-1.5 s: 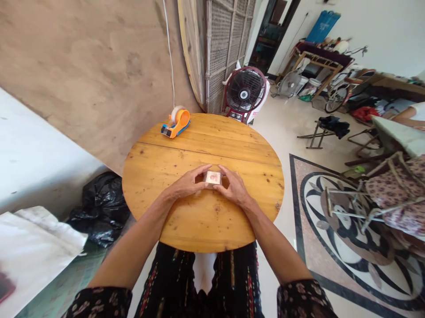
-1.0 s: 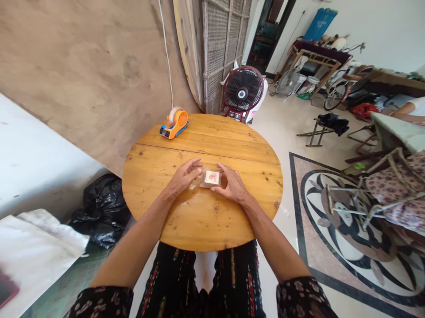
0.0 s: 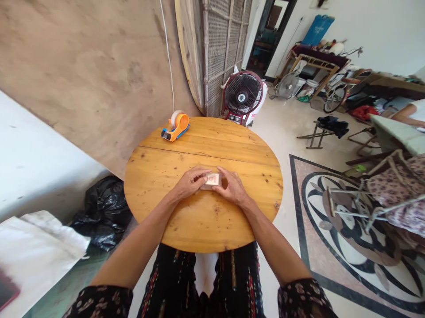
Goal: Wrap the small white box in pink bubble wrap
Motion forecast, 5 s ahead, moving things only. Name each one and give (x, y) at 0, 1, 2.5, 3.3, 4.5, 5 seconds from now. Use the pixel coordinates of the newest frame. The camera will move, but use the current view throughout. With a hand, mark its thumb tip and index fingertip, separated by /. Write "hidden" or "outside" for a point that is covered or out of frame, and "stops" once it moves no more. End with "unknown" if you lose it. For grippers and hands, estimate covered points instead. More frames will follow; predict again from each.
left hand: (208, 178)/(213, 172) (208, 186)/(210, 164) (209, 172)/(208, 169) (208, 170)/(207, 165) (205, 175)/(208, 169) (202, 181)/(209, 177)

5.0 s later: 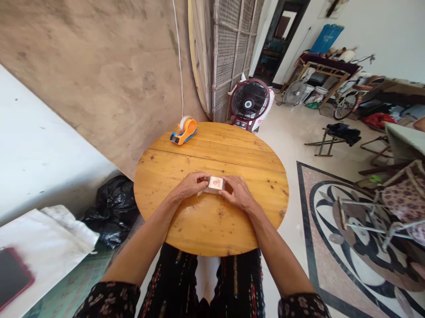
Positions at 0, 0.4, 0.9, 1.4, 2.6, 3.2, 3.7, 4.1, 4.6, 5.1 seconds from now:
left hand: (207, 185)/(214, 181) (206, 185)/(212, 178) (207, 186)/(213, 179) (206, 192)/(215, 183) (210, 193)/(210, 173) (210, 195)/(213, 189) (212, 197)/(212, 175) (213, 196)/(214, 187) (212, 194)/(213, 189) (206, 196)/(209, 174)
right hand: (219, 192)/(219, 178) (223, 193)/(223, 179) (220, 194)/(221, 180) (219, 194)/(219, 182) (217, 196)/(221, 175) (215, 197)/(218, 181) (217, 198)/(222, 173) (217, 197)/(219, 180) (218, 195)/(218, 181) (228, 197)/(224, 178)

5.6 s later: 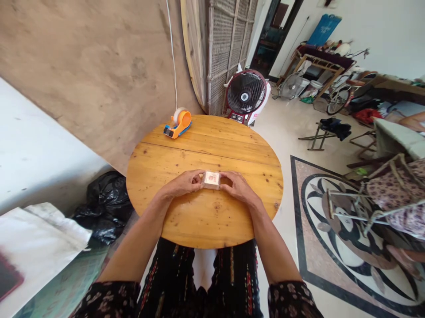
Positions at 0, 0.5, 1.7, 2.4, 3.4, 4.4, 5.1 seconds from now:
right hand: (221, 186)/(217, 174) (221, 185)/(217, 174) (214, 189)/(214, 170) (212, 190)/(213, 171) (221, 179)/(218, 174) (216, 182)/(215, 175) (216, 175)/(214, 176)

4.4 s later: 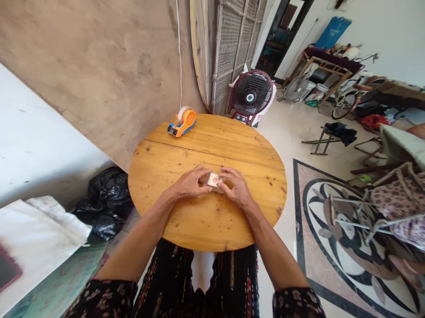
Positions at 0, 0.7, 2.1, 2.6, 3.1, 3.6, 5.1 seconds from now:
small white box with red logo: (214, 180) (215, 181) (214, 184) (214, 182) (215, 189) (217, 186) (214, 185)
pink bubble wrap sheet: (214, 184) (213, 185) (216, 182) (217, 175) (217, 176) (220, 173) (214, 177)
left hand: (211, 188)/(214, 172) (212, 187)/(216, 173) (214, 191)/(220, 167) (215, 192)/(212, 159) (219, 186)/(214, 159) (217, 184)/(214, 161) (202, 175)/(205, 172)
right hand: (219, 183)/(218, 176) (220, 177)/(217, 178) (225, 171)/(224, 175) (229, 155)/(226, 160) (231, 142)/(229, 150) (236, 143)/(235, 150) (228, 167)/(220, 167)

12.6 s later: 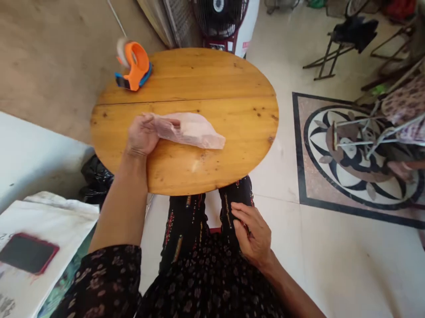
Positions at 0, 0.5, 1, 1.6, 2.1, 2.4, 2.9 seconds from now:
left hand: (150, 113)/(167, 127) (162, 131)/(171, 137) (170, 143)/(177, 146) (172, 140)/(180, 135) (175, 139)/(183, 123) (178, 138)/(183, 124) (177, 138)/(184, 118)
right hand: (237, 224)/(233, 213) (175, 163)/(167, 158) (195, 114)/(195, 116) (199, 115)/(196, 116) (197, 119)/(196, 120) (197, 117)/(197, 119) (197, 114)/(195, 115)

